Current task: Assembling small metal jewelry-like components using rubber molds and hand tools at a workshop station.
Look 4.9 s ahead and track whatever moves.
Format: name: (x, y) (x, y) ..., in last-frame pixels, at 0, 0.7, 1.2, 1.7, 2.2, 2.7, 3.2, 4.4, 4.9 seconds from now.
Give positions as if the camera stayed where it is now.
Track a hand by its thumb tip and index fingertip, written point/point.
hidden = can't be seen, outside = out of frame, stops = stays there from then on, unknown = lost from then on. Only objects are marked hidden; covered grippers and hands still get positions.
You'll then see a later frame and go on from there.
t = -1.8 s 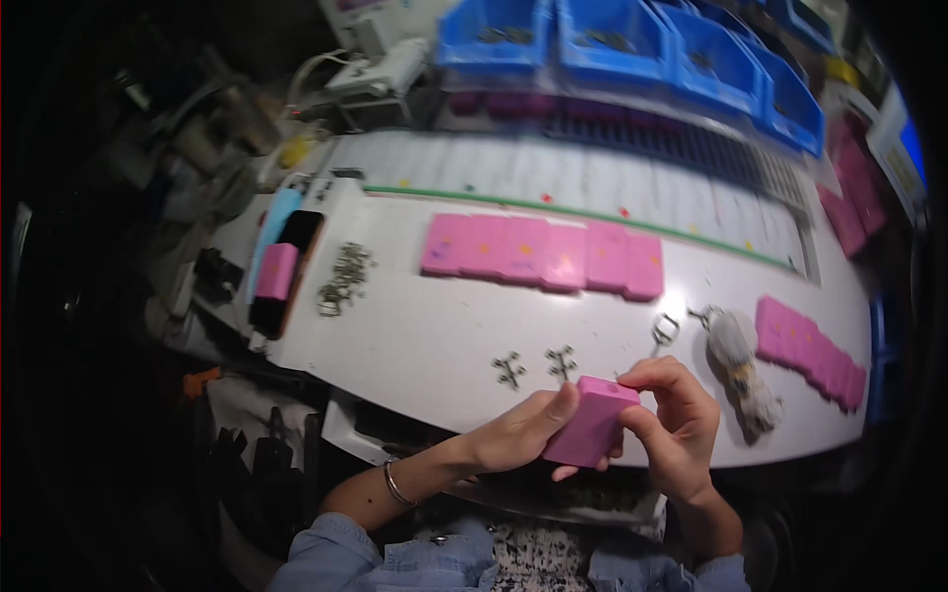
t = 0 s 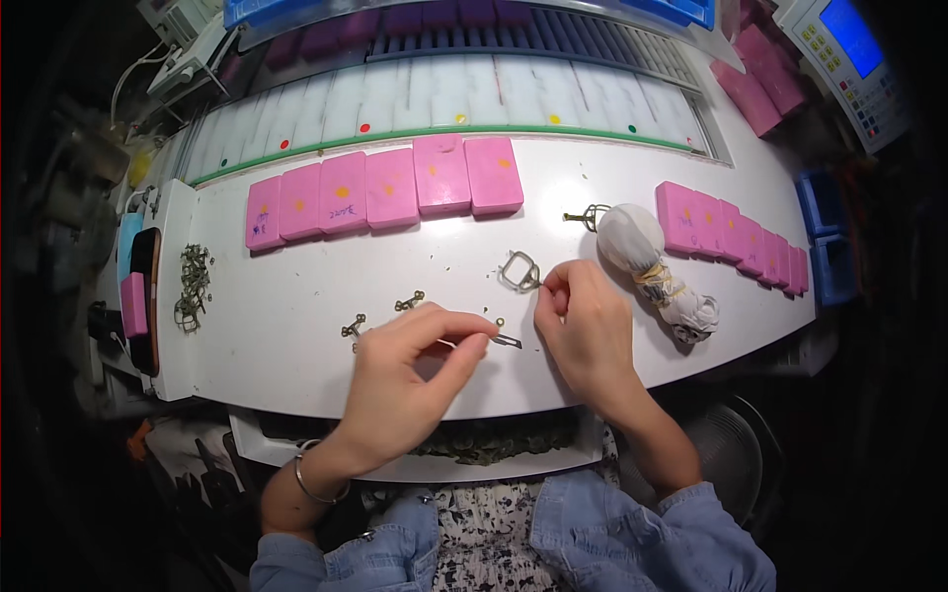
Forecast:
olive rectangular frame piece: (520, 271) (506, 359) (531, 385) (521, 415) (528, 422) (510, 418) (477, 353) (488, 337) (466, 363)
olive rectangular frame piece: (592, 218) (592, 218) (592, 218) (592, 218) (592, 218) (592, 218) (592, 218) (592, 218) (505, 297)
white cloth powder pouch: (655, 271) (655, 271) (655, 271) (655, 271) (655, 271) (655, 271) (655, 271) (716, 327) (673, 293)
left hand: (478, 348)/(487, 332) (533, 394)/(528, 369) (552, 401)/(544, 388) (543, 420)/(540, 403) (513, 428)/(519, 402) (494, 404)/(505, 388) (462, 341)/(480, 305) (487, 336)/(502, 324) (489, 358)/(508, 335)
right hand: (544, 293)/(558, 288) (553, 389)/(568, 361) (569, 407)/(565, 404) (568, 415)/(565, 400) (536, 431)/(543, 397) (531, 431)/(540, 393) (572, 229)/(573, 213) (626, 264)/(632, 205) (532, 315)/(546, 286)

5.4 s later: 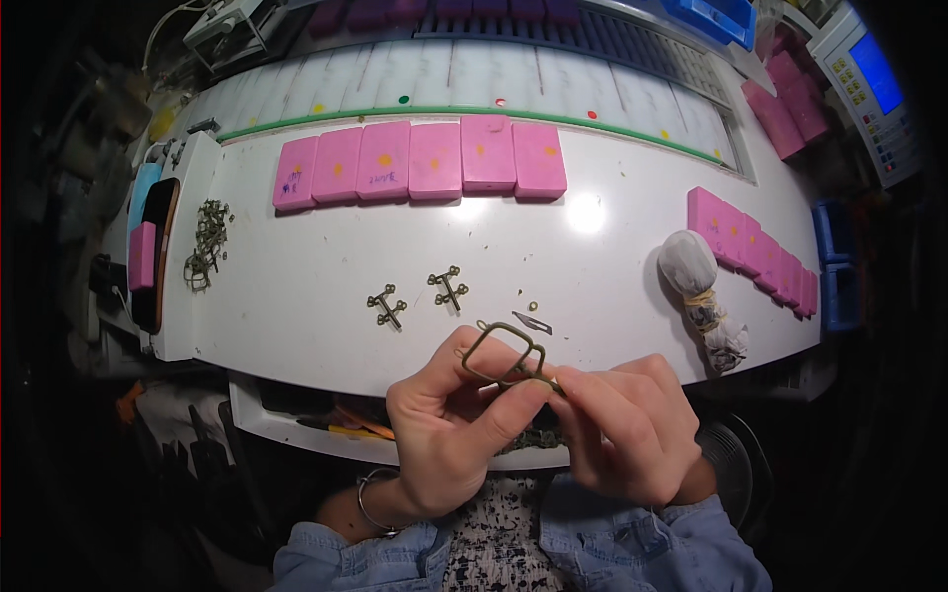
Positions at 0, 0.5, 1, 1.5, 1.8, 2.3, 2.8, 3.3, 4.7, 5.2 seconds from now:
olive rectangular frame piece: (504, 355) (543, 393) (540, 407) (506, 388) (243, 382) (248, 427) (359, 428) (437, 435) (491, 442) (489, 442)
small scalpel blade: (533, 323) (533, 323) (533, 323) (533, 323) (533, 323) (533, 323) (526, 325) (498, 399) (506, 452) (518, 445)
left hand: (530, 393)/(530, 363) (560, 407)/(557, 390) (553, 411)/(551, 386) (516, 425)/(503, 370) (238, 368)/(256, 335) (248, 415)/(258, 393) (361, 419)/(355, 399) (434, 435)/(431, 411) (446, 442)/(478, 422) (461, 444)/(479, 423)
right hand: (559, 390)/(570, 364) (589, 413)/(586, 436) (574, 443)/(567, 420) (538, 400)/(545, 373) (397, 440)/(387, 420) (353, 430)/(355, 416) (530, 360)/(542, 327) (507, 403)/(511, 389) (534, 480)/(502, 461) (546, 453)/(535, 445)

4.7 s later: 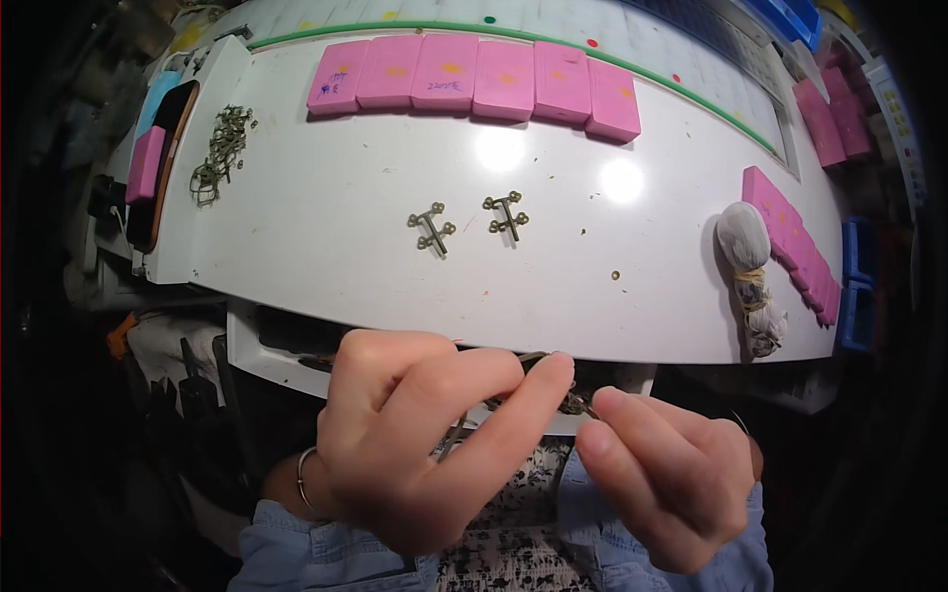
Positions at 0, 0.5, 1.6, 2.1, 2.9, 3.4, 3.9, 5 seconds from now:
olive rectangular frame piece: (567, 397) (564, 398) (552, 403) (544, 403) (536, 426) (538, 435) (534, 443) (508, 460)
small scalpel blade: (590, 410) (605, 402) (616, 404) (561, 411) (557, 438) (556, 447) (546, 455) (536, 451)
left hand: (496, 396)/(554, 371) (513, 400)/(556, 373) (516, 411)/(540, 376) (493, 408)/(527, 376) (512, 432)/(522, 398) (519, 451)/(520, 416) (514, 450)/(516, 422) (489, 437)/(536, 427)
right hand: (607, 448)/(593, 420) (625, 414)/(637, 400) (650, 416)/(653, 399) (606, 416)/(596, 407) (605, 431)/(597, 430) (585, 441)/(579, 435) (588, 447)/(581, 446) (583, 445)/(575, 444)

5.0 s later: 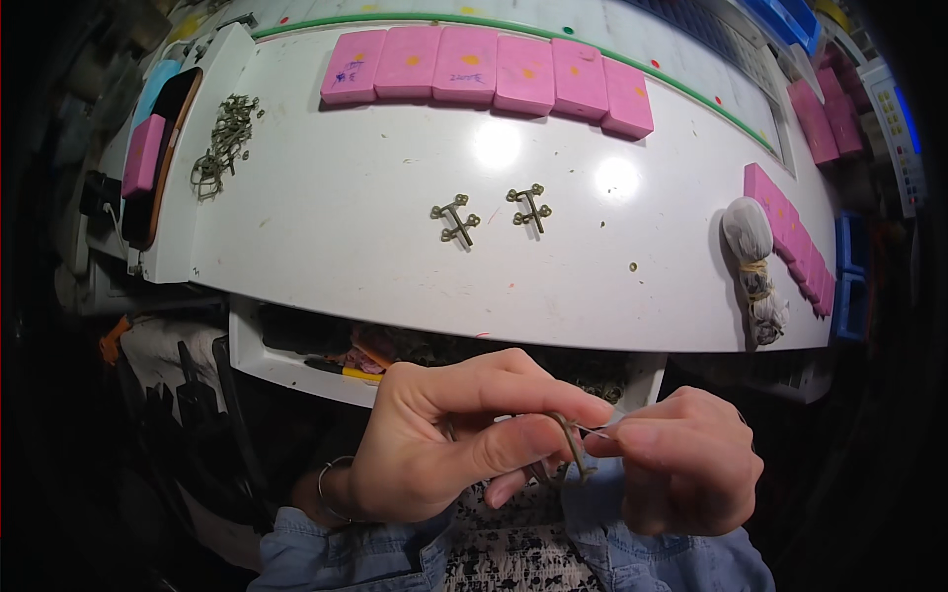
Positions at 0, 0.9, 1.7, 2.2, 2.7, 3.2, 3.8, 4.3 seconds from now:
olive rectangular frame piece: hidden hidden (344, 248) (438, 39) outside outside hidden hidden
olive rectangular frame piece: (566, 445) (288, 299) (327, 273) (437, 29) outside outside hidden hidden
left hand: (556, 421)/(584, 412) (240, 269)/(292, 255) (300, 209)/(367, 185) outside outside outside outside (413, 53)/(461, 61)
right hand: (630, 427)/(635, 422) (418, 404)/(414, 387) (389, 226)/(410, 195) (488, 60)/outside outside outside unknown

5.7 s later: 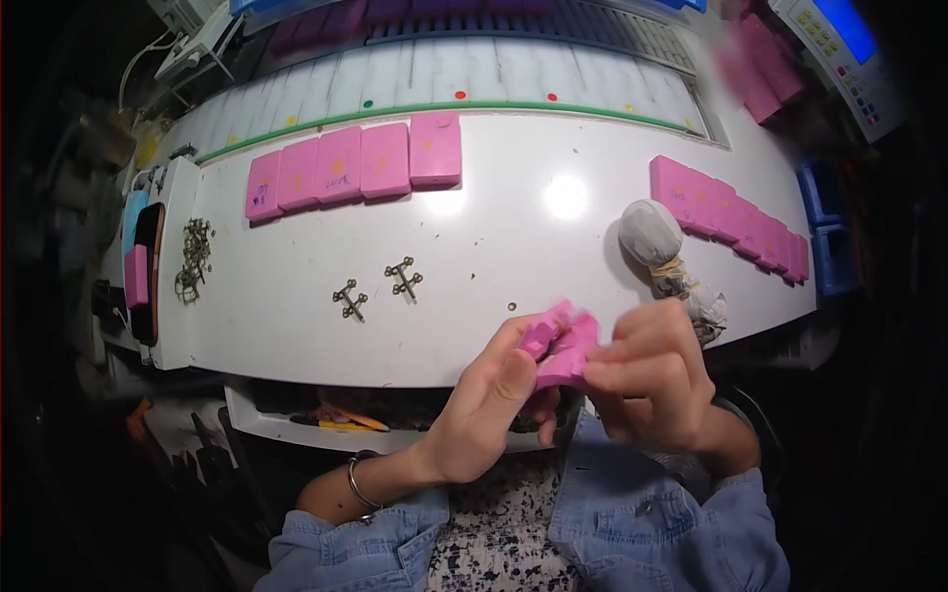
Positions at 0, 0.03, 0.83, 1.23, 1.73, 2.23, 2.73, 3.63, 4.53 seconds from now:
pink rubber mold: (560, 348) (550, 350) (480, 378) (478, 390) (478, 386) (474, 490) (482, 475) (472, 457) (433, 453)
olive flower ring with stem: hidden hidden (491, 351) (488, 368) (504, 381) (530, 424) (538, 425) (510, 422) (453, 404)
left hand: (522, 346)/(567, 321) (507, 338)/(553, 312) (441, 296)/(517, 362) (454, 301)/(519, 371) (449, 295)/(523, 367) (508, 463)/(523, 422) (527, 446)/(523, 413) (511, 427)/(502, 405) (468, 424)/(461, 407)
right hand: (573, 390)/(595, 362) (571, 398)/(591, 375) (532, 299)/(514, 298) (497, 352)/(507, 348) (529, 326)/(527, 334) (581, 386)/(579, 380) (559, 437)/(585, 412) (527, 428)/(545, 399) (506, 430)/(508, 407)

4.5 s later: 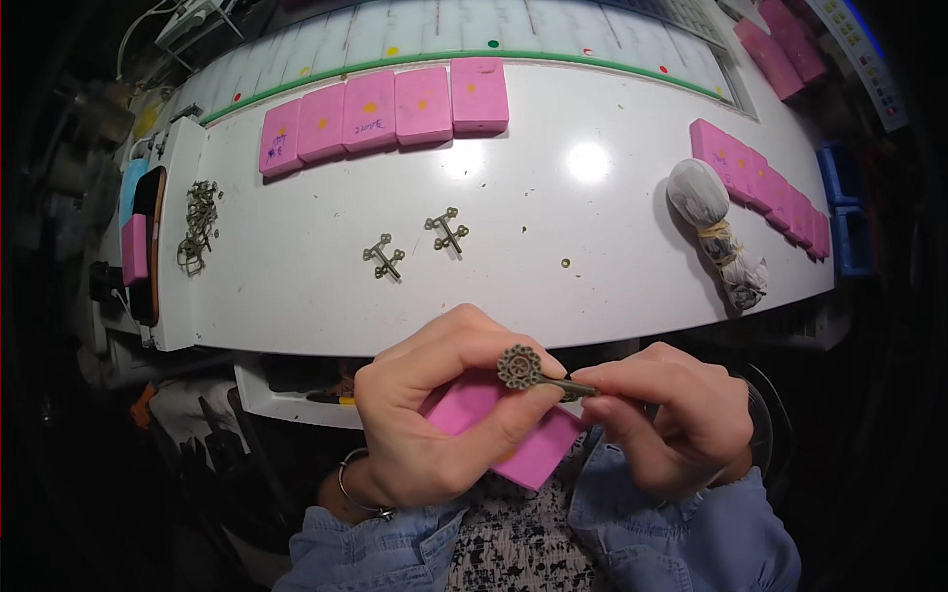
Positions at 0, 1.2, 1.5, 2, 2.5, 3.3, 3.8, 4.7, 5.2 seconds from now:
pink rubber mold: (501, 429) (459, 428) (474, 436) (493, 428) (480, 376) (467, 228) (534, 249) (644, 312) (573, 285)
white cloth powder pouch: (715, 234) (715, 234) (715, 234) (715, 234) (715, 234) (715, 234) (715, 234) (715, 234) (702, 207)
olive flower ring with stem: (524, 369) (489, 371) (488, 364) (514, 371) (503, 315) hidden hidden hidden hidden
left hand: (545, 391)/(533, 372) (504, 404)/(503, 386) (506, 395)/(510, 380) (524, 390)/(528, 377) (512, 331)/(507, 317) (387, 158)/(482, 158) (494, 167)/(548, 193) (697, 235)/(573, 123) (523, 175)/(587, 196)
right hand: (580, 396)/(589, 369) (544, 417)/(543, 386) (556, 395)/(579, 365) (581, 396)/(571, 408) (555, 369)/(573, 371) outside (879, 94)/(879, 91) (696, 191)/(655, 230) (687, 229)/(693, 160)

